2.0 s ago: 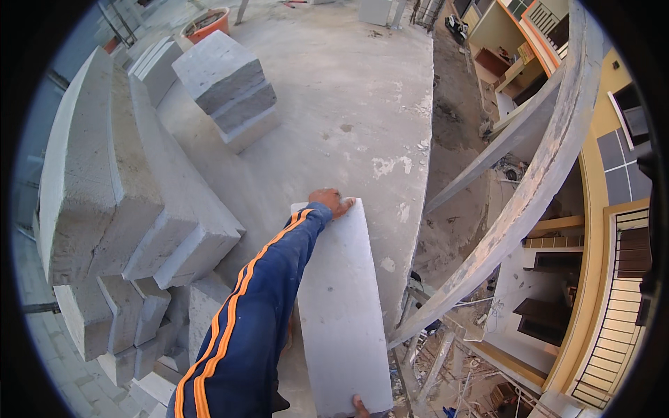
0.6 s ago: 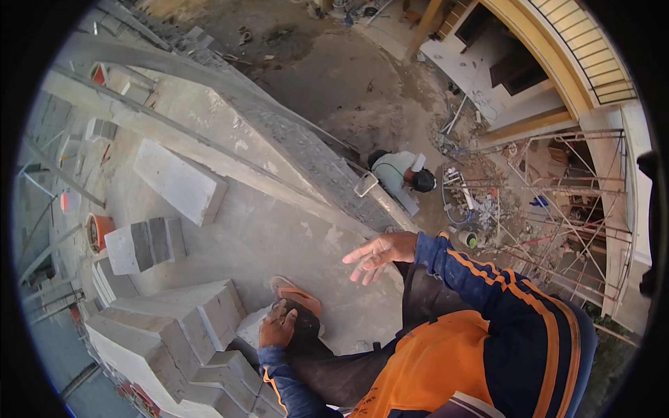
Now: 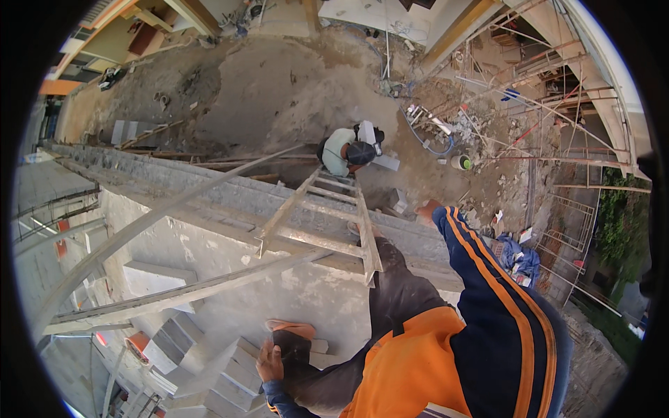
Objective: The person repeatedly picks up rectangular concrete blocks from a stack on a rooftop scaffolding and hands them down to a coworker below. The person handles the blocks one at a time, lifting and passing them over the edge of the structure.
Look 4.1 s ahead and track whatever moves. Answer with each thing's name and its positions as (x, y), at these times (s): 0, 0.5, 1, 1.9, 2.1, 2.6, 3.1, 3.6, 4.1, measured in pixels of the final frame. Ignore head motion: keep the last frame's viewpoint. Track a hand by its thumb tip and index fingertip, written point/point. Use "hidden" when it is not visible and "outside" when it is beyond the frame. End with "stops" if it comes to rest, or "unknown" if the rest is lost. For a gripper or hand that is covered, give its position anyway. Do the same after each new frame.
light grey pitted concrete block: (367, 136) (367, 136) (404, 155) (417, 197) (416, 191) (453, 266) (299, 322) (270, 308) (238, 290)
left hand: (277, 347)/(268, 340) (282, 355)/(271, 347) (269, 343)/(261, 338) (288, 321)/(281, 313) (304, 320)/(302, 310) (362, 236)/(392, 214) (295, 333)/(290, 294) (219, 359)/(220, 342) (188, 317)/(192, 304)
right hand: (413, 210)/(426, 209) (409, 164)/(417, 177) (430, 152)/(442, 165) (426, 202)/(434, 193) (422, 197)/(434, 172) unknown

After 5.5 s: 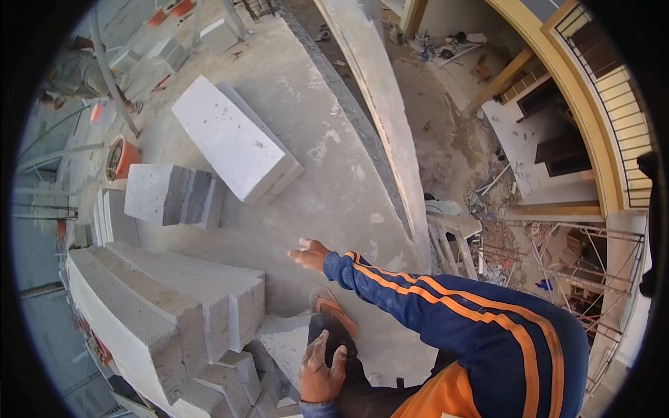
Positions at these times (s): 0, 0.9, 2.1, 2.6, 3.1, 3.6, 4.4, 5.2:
light grey rectangular concrete block: hidden (521, 233) (492, 268) (484, 271) (520, 282) (615, 336) (480, 333) (306, 241)
left hand: (349, 354)/(331, 336) (370, 322)/(357, 306) (340, 340)/(321, 325) (351, 342)/(334, 331) (437, 325)/(427, 310) (499, 265)/(504, 266) (322, 297)/(329, 274) (244, 199)/(240, 201)
right hand: (284, 245)/(303, 235) (499, 306)/(495, 315) (498, 266)/(496, 277) (473, 277)/(481, 289) (514, 293)/(535, 280) unknown

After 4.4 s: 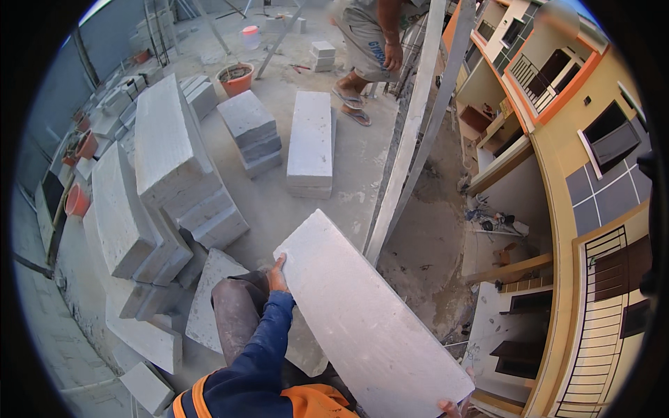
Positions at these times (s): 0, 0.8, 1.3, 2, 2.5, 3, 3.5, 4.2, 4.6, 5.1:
light grey rectangular concrete block: (366, 319) (307, 213) (301, 164) (303, 119) (313, 122) stops
left hand: (283, 253)/(296, 250) (292, 175)/(283, 176) (303, 265)/(302, 241) (288, 279)/(284, 256) (286, 279)/(283, 263) (281, 275)/(280, 259) (255, 289)/(241, 271) (250, 298)/(238, 287) (248, 285)/(236, 276) (274, 274)/(261, 260)
right hand: (432, 398)/(443, 378) (340, 313)/(340, 301) (323, 234)/(323, 227) (319, 156)/(316, 155) (293, 277)/(292, 273) (354, 367)/(361, 373) (356, 365)/(361, 368) (371, 374)/(373, 376) (406, 389)/(407, 389) (405, 400)/(403, 400)

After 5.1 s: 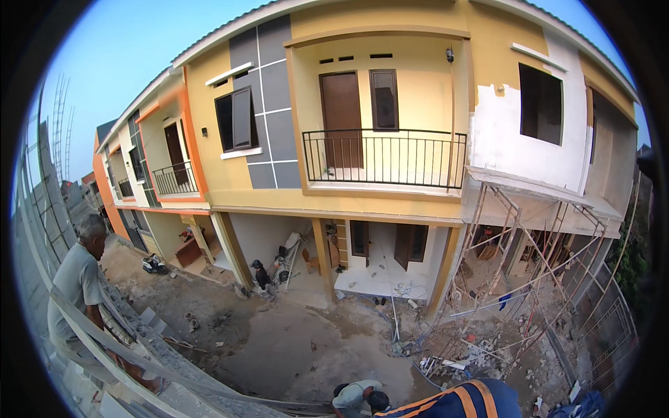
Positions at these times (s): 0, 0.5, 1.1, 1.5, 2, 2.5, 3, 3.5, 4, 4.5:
right hand: (394, 410)/(399, 408) outside outside outside outside unknown

